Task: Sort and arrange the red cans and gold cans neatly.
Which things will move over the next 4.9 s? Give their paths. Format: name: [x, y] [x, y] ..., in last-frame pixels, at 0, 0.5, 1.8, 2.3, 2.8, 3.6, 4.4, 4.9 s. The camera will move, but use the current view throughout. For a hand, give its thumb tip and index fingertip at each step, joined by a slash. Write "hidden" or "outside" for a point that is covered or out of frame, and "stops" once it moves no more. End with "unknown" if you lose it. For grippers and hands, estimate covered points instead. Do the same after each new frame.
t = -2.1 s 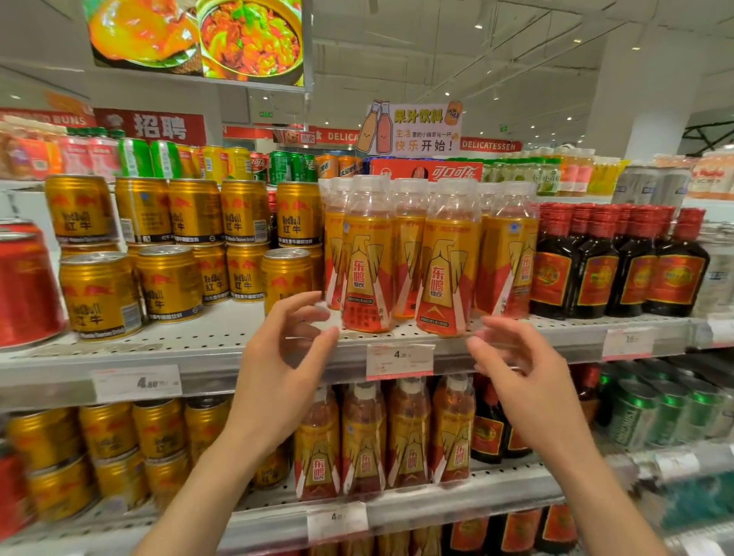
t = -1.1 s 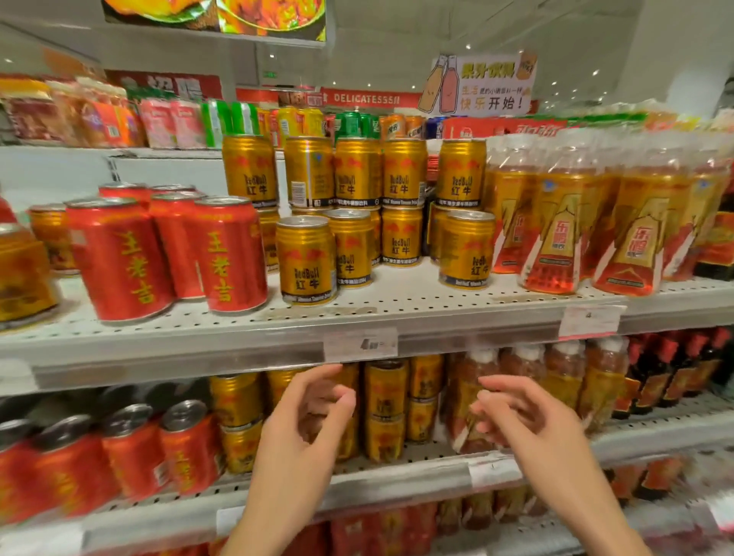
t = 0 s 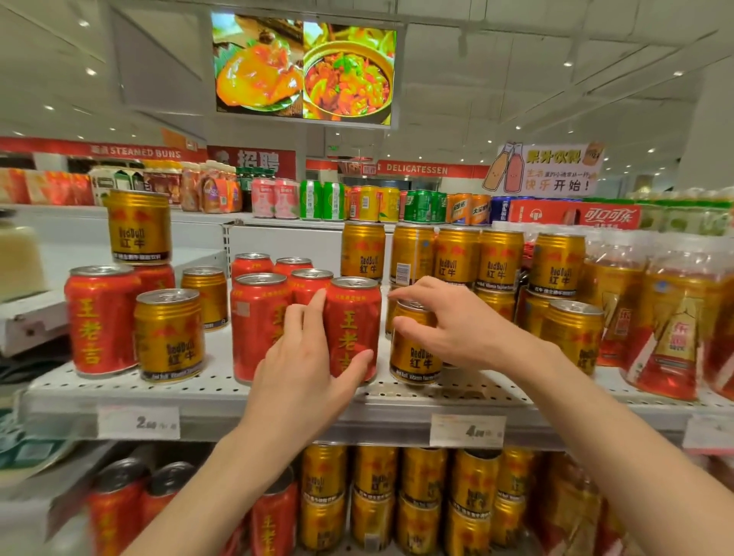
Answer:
red Wanglaoji can: [259, 326] [259, 326] [259, 338] [283, 338] [279, 321] [268, 319] [262, 318] [262, 318]
red Wanglaoji can: [353, 328] [363, 327] hidden [315, 317] stops
gold Red Bull can: [416, 342] [433, 341] [385, 342] stops
gold Red Bull can: [170, 335] [170, 335] [170, 335] [168, 338] [166, 337] [162, 336] [149, 336] [194, 331]
left hand: [372, 349]/[322, 283] [387, 345]/[336, 286] [148, 363]/[171, 294] [162, 333]/[187, 300] [163, 336]/[189, 301] [162, 336]/[188, 299] [86, 306]/[110, 264] [154, 349]/[171, 302]
right hand: [389, 314]/[384, 288] [412, 309]/[408, 288] [175, 295]/[209, 268] [224, 302]/[245, 272] [231, 287]/[245, 265] [233, 316]/[242, 262] [123, 311]/[167, 303] [193, 301]/[238, 307]

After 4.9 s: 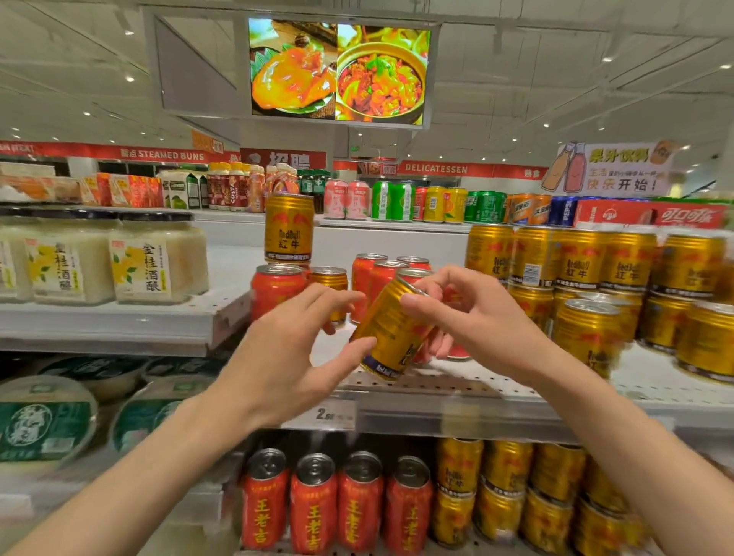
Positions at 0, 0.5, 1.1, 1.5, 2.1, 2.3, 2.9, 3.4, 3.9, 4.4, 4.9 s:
gold Red Bull can: [393, 328] [643, 337] [715, 351] [690, 341] [698, 331] stops
gold Red Bull can: [289, 228] [289, 228] [289, 228] [289, 228] [289, 228] [289, 228] [289, 228] [288, 229] [298, 225] [356, 243] [543, 324]
left hand: [372, 344]/[365, 300] [612, 357]/[585, 306] [631, 350]/[605, 298] [620, 354]/[608, 295] [572, 356]/[562, 305] [512, 359]/[502, 319] [282, 316]/[279, 280] [265, 283]/[267, 269] [262, 282]/[265, 270] [324, 280]/[316, 247] [553, 373]/[520, 321]
right hand: [407, 299]/[427, 306] [648, 298]/[652, 311] [685, 318]/[700, 317] [658, 331]/[667, 305] [683, 335]/[679, 317] [631, 349]/[625, 340] [382, 295]/[381, 287] [285, 199]/[302, 189] [289, 208]/[319, 197] [360, 224]/[392, 224] [590, 314]/[600, 304]

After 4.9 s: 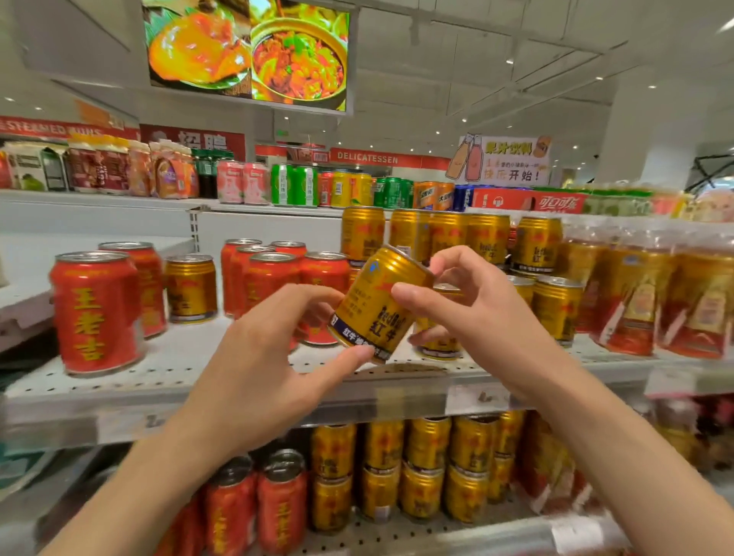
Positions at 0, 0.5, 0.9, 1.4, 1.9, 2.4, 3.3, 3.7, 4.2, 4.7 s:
gold Red Bull can: [381, 304] [503, 326] [492, 324] [494, 322] [501, 316] stops
gold Red Bull can: [190, 288] [190, 288] [190, 288] [190, 288] [190, 288] [190, 288] [190, 288] [190, 289] [177, 273] [169, 297]
left hand: [370, 353]/[350, 302] [496, 355]/[463, 296] [458, 334]/[442, 288] [457, 330]/[435, 290] [328, 432]/[320, 400] [104, 494]/[104, 460] [71, 269]/[93, 260] [69, 269]/[91, 263] [62, 267]/[94, 261] [47, 297]/[56, 265]
right hand: [403, 291]/[426, 281] [514, 316]/[534, 297] [503, 318]/[515, 293] [508, 320]/[519, 283] [470, 422]/[469, 406] [296, 502]/[297, 488] [176, 251]/[186, 238] [175, 287]/[188, 262] [160, 274]/[184, 253] [148, 271]/[193, 255]

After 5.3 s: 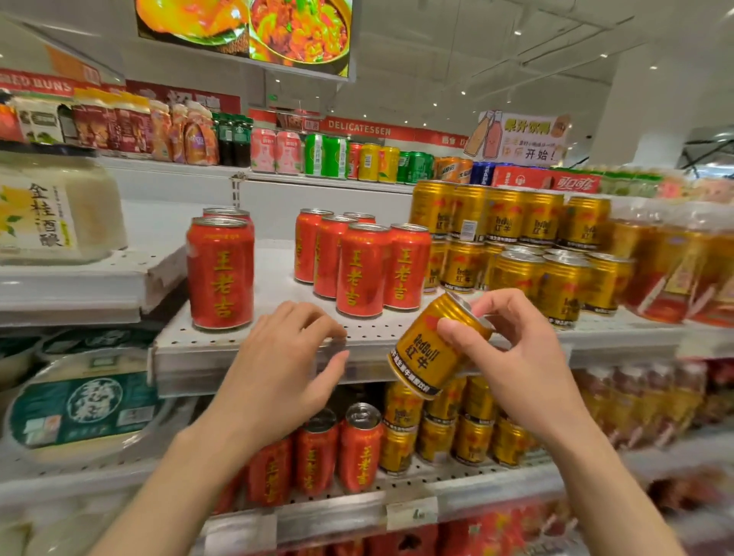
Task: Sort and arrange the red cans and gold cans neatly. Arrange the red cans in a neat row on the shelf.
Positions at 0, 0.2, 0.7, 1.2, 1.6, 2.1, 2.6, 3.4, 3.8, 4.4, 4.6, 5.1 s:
red Wanglaoji can: [362, 271] [362, 271] [362, 271] [362, 271] [362, 271] [362, 271] [362, 271] [362, 271] [362, 271] [362, 271] [360, 271] [320, 272]
gold Red Bull can: [439, 344] [489, 333] [491, 290] [471, 289] [462, 281] stops
left hand: [346, 354]/[341, 344] [405, 345]/[395, 337] [462, 340]/[438, 328] [462, 340]/[438, 326] [462, 340]/[437, 327] [481, 301]/[459, 241] [479, 299]/[468, 259] [337, 462]/[335, 427] [261, 448]/[264, 411] [270, 277]/[277, 238] [241, 246]/[244, 202] [229, 242]/[235, 216]
right hand: [450, 325]/[470, 320] [508, 313]/[517, 304] [490, 286]/[496, 263] [476, 304]/[472, 257] [463, 299]/[461, 246] [541, 293]/[532, 252] [537, 299]/[543, 255] [442, 466]/[440, 453] [373, 449]/[371, 435] [348, 236]/[364, 215] [337, 248]/[351, 218] [301, 246]/[302, 220]

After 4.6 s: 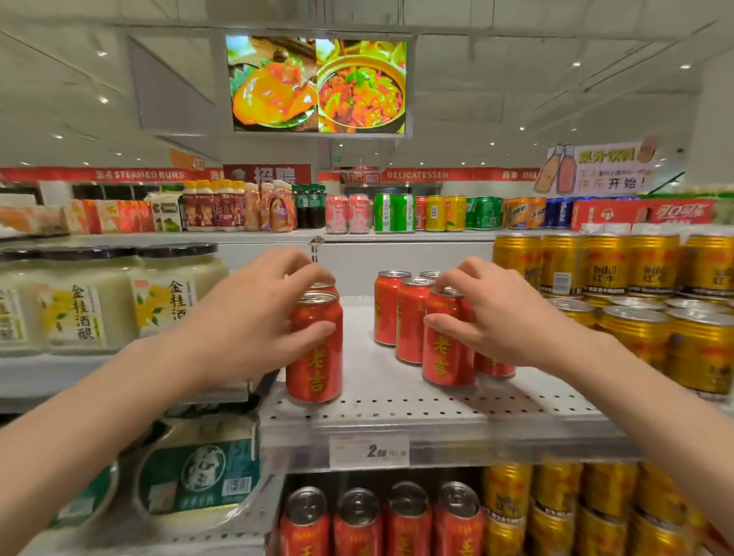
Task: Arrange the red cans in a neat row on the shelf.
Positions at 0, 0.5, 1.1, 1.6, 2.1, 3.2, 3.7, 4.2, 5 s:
red Wanglaoji can: [447, 337] [408, 342] [372, 346] stops
red Wanglaoji can: [494, 338] [494, 338] [494, 338] [491, 330] [429, 343] stops
red Wanglaoji can: [413, 321] [413, 321] [413, 321] [413, 321] hidden [439, 289] [441, 296] [487, 335] [483, 342]
left hand: [338, 326]/[336, 280] [324, 321]/[327, 292] [324, 322]/[327, 292] [385, 322]/[381, 299] [385, 320]/[382, 298] [429, 308]/[420, 298] [431, 309]/[422, 298] [438, 317]/[420, 299] [441, 316]/[422, 296]
right hand: [425, 318]/[434, 283] [390, 319]/[388, 291] [369, 303]/[357, 290] [461, 314]/[456, 275] [411, 336]/[403, 287] [441, 285]/[431, 283] [445, 291]/[457, 292] [487, 311]/[492, 298] [478, 326]/[464, 289]

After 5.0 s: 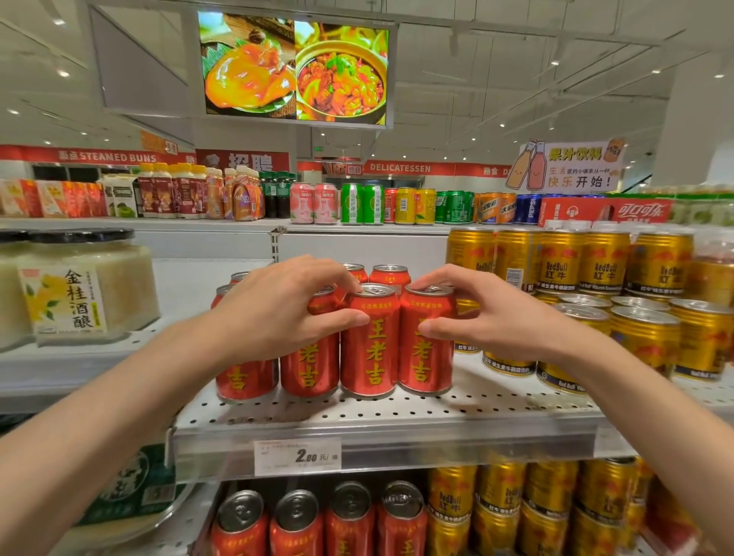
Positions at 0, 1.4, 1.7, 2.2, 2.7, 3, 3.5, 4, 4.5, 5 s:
red Wanglaoji can: [353, 276] [348, 290] [336, 286] [312, 288] [320, 281] [319, 280] [318, 280] stops
red Wanglaoji can: [390, 277] [390, 277] [390, 277] [390, 277] [384, 279] [353, 280] stops
left hand: [373, 312]/[362, 291] [276, 267]/[276, 275] [268, 266]/[278, 274] [276, 264]/[283, 265] [319, 270]/[323, 274] [319, 269]/[321, 275] [319, 270]/[320, 277] [330, 276]/[328, 270] [324, 270]/[330, 270] [323, 268]/[327, 274]
right hand: [418, 323]/[408, 284] [329, 277]/[347, 264] [329, 274]/[331, 261] [318, 277]/[309, 265] [369, 277]/[372, 263] [361, 285]/[343, 266] [363, 280]/[346, 270] [361, 270]/[350, 263] [355, 269]/[349, 272] [358, 276]/[347, 271]

